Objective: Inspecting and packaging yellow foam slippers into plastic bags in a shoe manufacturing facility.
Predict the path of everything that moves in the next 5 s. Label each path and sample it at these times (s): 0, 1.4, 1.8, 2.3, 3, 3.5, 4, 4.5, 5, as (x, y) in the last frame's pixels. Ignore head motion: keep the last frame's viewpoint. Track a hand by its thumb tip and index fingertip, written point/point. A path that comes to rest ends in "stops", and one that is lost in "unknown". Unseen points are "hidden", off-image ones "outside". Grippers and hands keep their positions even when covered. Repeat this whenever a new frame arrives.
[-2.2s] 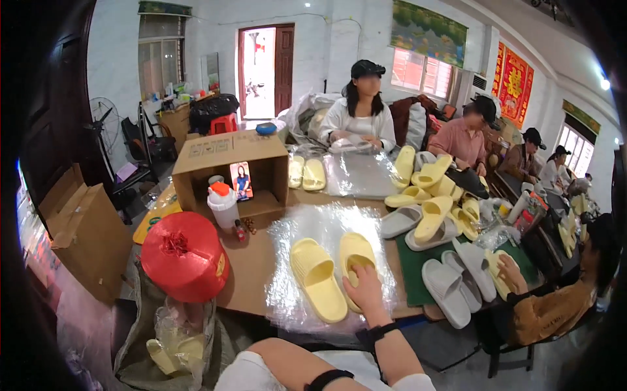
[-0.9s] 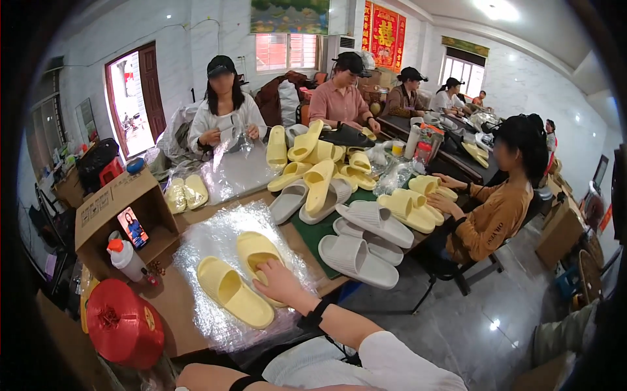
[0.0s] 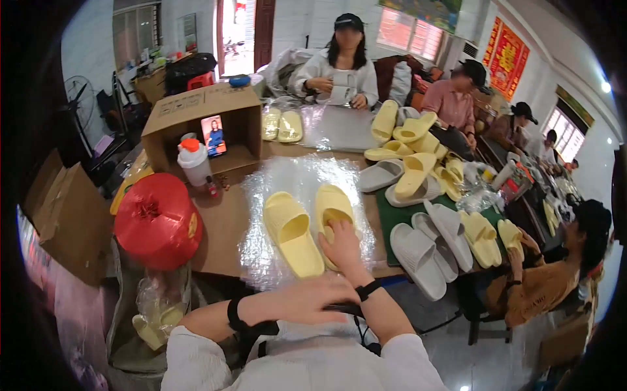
left hand: (343, 320)/(356, 301) (286, 250)/(281, 223) stops
right hand: (320, 235)/(330, 224) (317, 235)/(329, 222) (318, 235)/(329, 223) (318, 234)/(329, 223) (317, 235)/(328, 225) (316, 234)/(327, 225) (372, 207)/(367, 205) (503, 197)/(496, 198) (404, 220)/(405, 222)

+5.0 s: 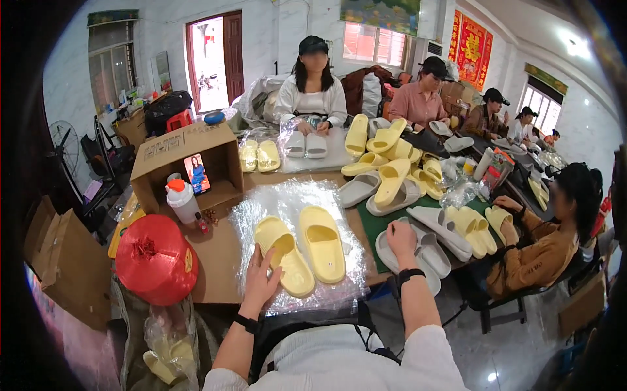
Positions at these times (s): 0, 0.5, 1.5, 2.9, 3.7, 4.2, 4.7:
left hand: (280, 269)/(273, 248) (281, 270)/(273, 249) (282, 281)/(274, 260) stops
right hand: (390, 226)/(392, 228) (391, 227)/(393, 228) (390, 235)/(391, 235) (402, 232)/(408, 222) (405, 230)/(409, 224) (405, 228)/(409, 222) (465, 298)/(465, 291)

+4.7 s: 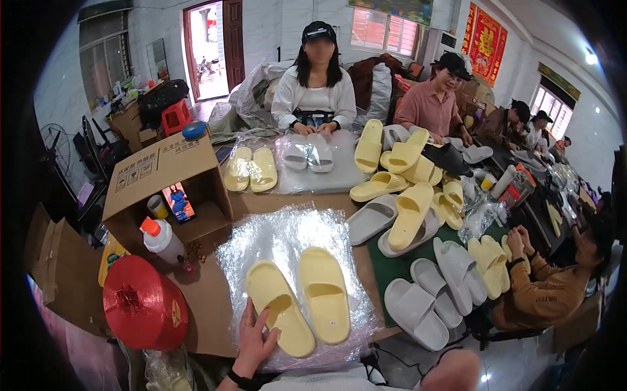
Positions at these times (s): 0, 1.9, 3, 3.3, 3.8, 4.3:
wooden back scratcher stick: hidden (462, 142) (462, 142) (462, 142) (462, 142) (464, 194)

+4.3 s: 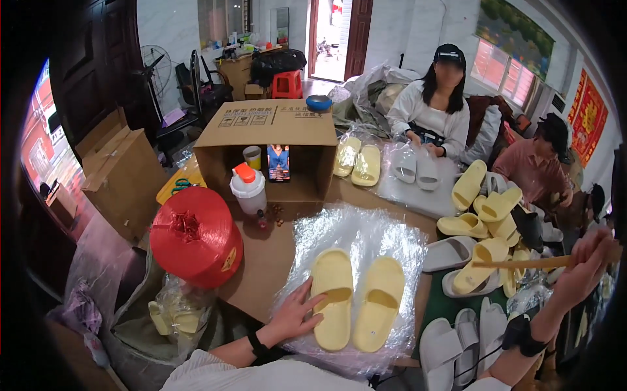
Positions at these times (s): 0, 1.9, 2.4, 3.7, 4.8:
wooden back scratcher stick: (537, 263) (551, 364) (544, 347) (518, 368) (531, 377)

